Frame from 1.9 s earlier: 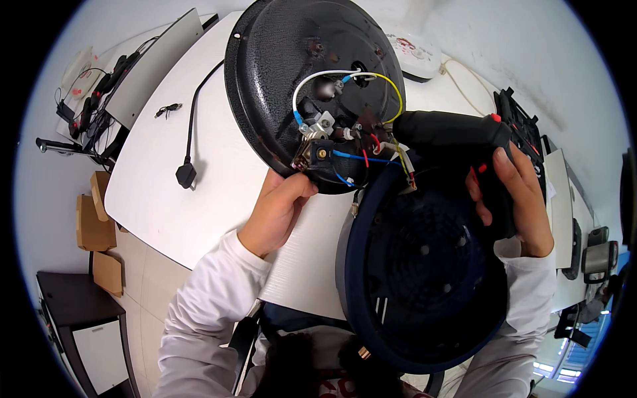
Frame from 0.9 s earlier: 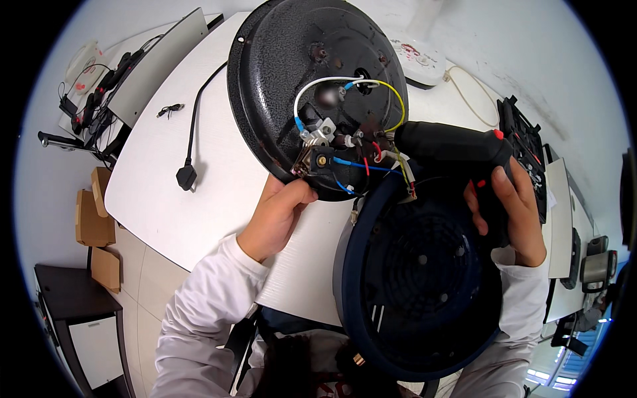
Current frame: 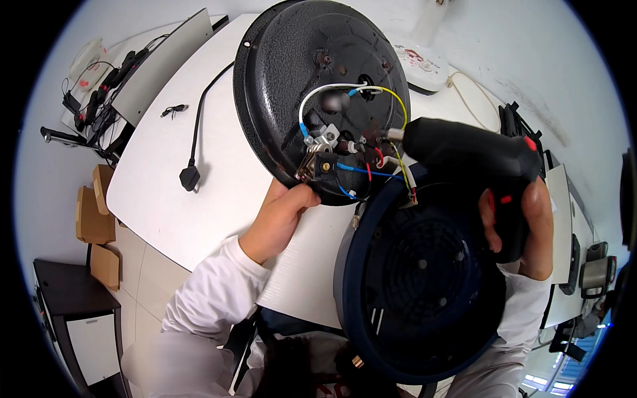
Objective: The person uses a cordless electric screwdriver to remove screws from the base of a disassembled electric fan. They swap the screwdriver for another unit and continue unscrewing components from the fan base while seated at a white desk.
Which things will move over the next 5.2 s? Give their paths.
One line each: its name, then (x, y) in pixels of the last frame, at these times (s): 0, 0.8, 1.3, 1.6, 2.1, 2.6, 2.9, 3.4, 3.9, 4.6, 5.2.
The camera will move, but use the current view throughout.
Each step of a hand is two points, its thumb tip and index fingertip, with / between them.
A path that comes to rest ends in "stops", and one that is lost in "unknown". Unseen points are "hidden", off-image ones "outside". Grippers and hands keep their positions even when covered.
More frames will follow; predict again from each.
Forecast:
black and red cordless screwdriver: (490, 157) (475, 163) (477, 165) (478, 157) stops
right hand: (537, 179)/(492, 158) (516, 181)/(476, 163) (513, 189)/(483, 164) (516, 177)/(485, 155) (512, 191)/(484, 155) (511, 193)/(486, 150) (515, 189)/(486, 151) (516, 192)/(487, 154) stops

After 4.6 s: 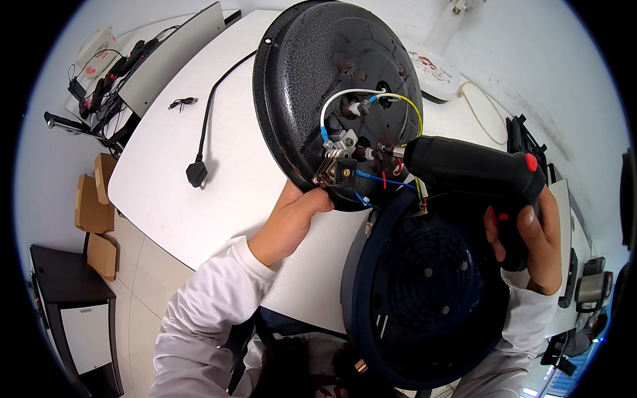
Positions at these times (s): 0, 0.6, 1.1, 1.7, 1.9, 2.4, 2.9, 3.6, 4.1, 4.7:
black and red cordless screwdriver: (491, 172) (492, 172) (492, 172) (495, 174) (497, 166) (471, 160) (474, 159) (475, 153) (479, 157) (478, 161)
right hand: (526, 205)/(498, 169) (527, 206)/(501, 168) (528, 206)/(503, 167) (534, 208)/(505, 167) (543, 204)/(503, 164) (521, 191)/(477, 159) (521, 193)/(489, 154) (524, 177)/(485, 149) (521, 193)/(488, 154) (511, 211)/(487, 151)

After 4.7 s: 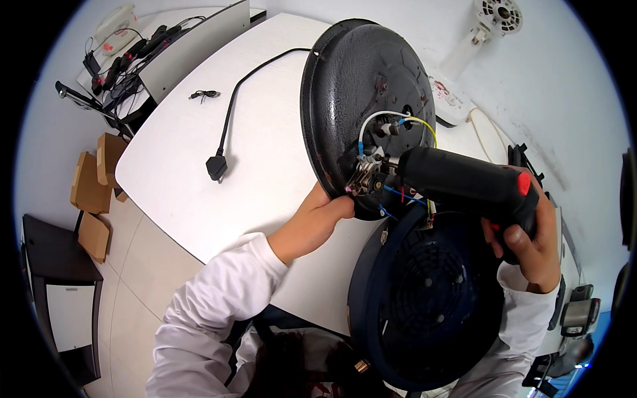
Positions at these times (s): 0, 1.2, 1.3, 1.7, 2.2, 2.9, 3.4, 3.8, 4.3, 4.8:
black and red cordless screwdriver: (485, 186) (482, 177) (482, 176) (481, 174) (478, 167) (483, 166) (484, 166) (482, 167) (525, 168) (501, 182)
left hand: (349, 211)/(368, 182) (361, 204)/(378, 159) (362, 203)/(379, 160) (362, 201)/(379, 158) (361, 202)/(376, 158) (363, 201)/(376, 160) (363, 202)/(377, 157) (361, 203)/(375, 156) (349, 204)/(364, 169) (350, 210)/(369, 176)
right hand: (509, 228)/(493, 178) (532, 216)/(490, 176) (532, 214)/(491, 176) (529, 208)/(486, 174) (530, 195)/(485, 169) (532, 193)/(489, 169) (531, 198)/(491, 167) (532, 200)/(490, 169) (568, 188)/(524, 175) (545, 203)/(502, 186)

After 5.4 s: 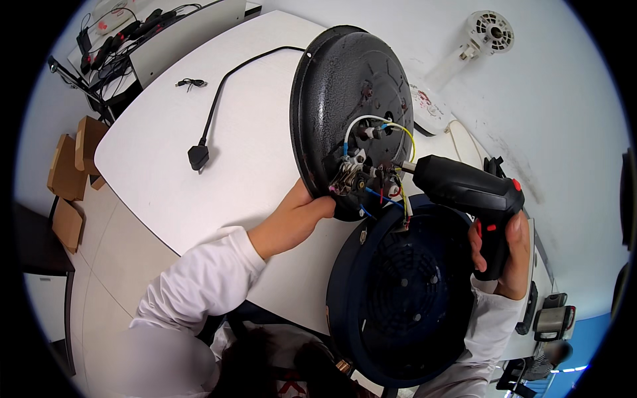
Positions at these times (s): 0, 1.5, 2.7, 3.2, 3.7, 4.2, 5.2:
black round heating plate with wires: (352, 121) (349, 121) (350, 122) (350, 122) (348, 123) (348, 123) (334, 130)
black and red cordless screwdriver: (482, 190) (471, 162) (470, 161) (472, 162) (471, 157) (472, 154) (483, 241)
left hand: (328, 210)/(348, 168) (328, 211)/(349, 170) (328, 212)/(349, 175) (329, 208)/(348, 177) (327, 209)/(349, 170) (326, 205)/(343, 176) (309, 198)/(322, 172)
right hand: (524, 211)/(481, 194) (513, 179)/(473, 169) (509, 174)/(470, 167) (508, 183)/(475, 166) (483, 204)/(476, 141) (476, 191)/(481, 142) (509, 251)/(479, 250)

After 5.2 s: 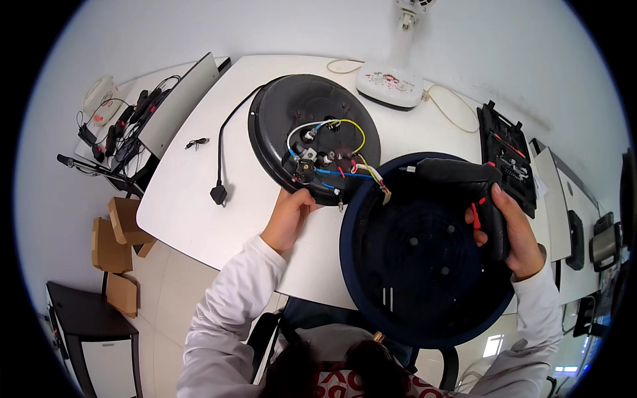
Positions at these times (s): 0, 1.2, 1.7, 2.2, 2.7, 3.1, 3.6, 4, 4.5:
black round heating plate with wires: (315, 138) (312, 151) stops
black and red cordless screwdriver: (471, 181) (467, 189) (469, 189) (468, 189) (469, 187) (470, 187) (469, 186) (472, 186) (507, 199)
small metal screw: hidden hidden hidden hidden hidden (341, 160) (334, 157) (352, 175) (388, 264)
left hand: (312, 197)/(317, 174) (330, 168)/(329, 153) (333, 164)/(333, 155) (339, 160)/(341, 150) (336, 162)/(338, 158) (335, 170)/(337, 162) (326, 165)/(327, 159) (339, 183)/(342, 176) (374, 260)/(379, 256)
right hand: (499, 181)/(473, 191) (495, 185)/(468, 195) (495, 184)/(469, 195) (493, 186)/(467, 194) (494, 186)/(468, 194) (495, 186)/(468, 194) (493, 187)/(468, 194) (492, 196)/(469, 198) (512, 233)/(494, 213)

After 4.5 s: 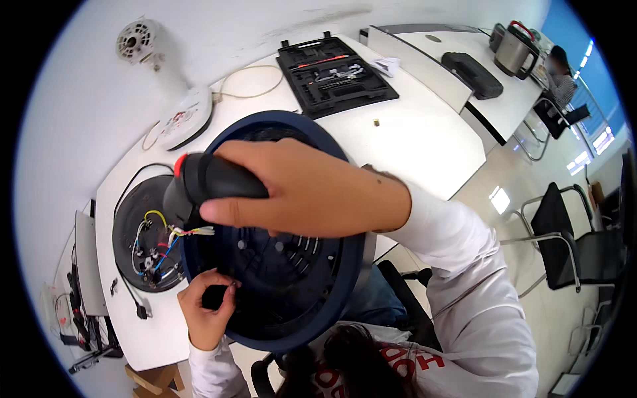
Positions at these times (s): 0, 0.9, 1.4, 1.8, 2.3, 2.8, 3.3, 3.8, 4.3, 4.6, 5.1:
black and red cordless screwdriver: (201, 183) (114, 114) (541, 166) (500, 206) (477, 212) (465, 223) (471, 254) (360, 322) (214, 356) (177, 333) (196, 302)
small metal screw: (237, 285) (221, 275) (334, 224) (405, 188) (355, 128) (360, 127) hidden hidden hidden hidden hidden
left hand: (230, 287)/(228, 283) (217, 283)/(211, 277) outside (398, 185)/(395, 183) (353, 133)/(352, 130) (356, 133)/(338, 111) (384, 289)/(381, 288) (294, 391)/(280, 381) (156, 396)/(148, 389) (99, 336)/(97, 334) (87, 296)/(81, 297)
right hand: (214, 215)/(229, 191) (110, 81)/(141, 122) (554, 204)/(520, 169) (522, 226)/(495, 220) (498, 228)/(473, 225) (490, 237)/(458, 235) (489, 264)/(462, 267) (406, 315)/(362, 335) (228, 363)/(221, 350) (185, 339)/(188, 330) (208, 298)/(207, 324)

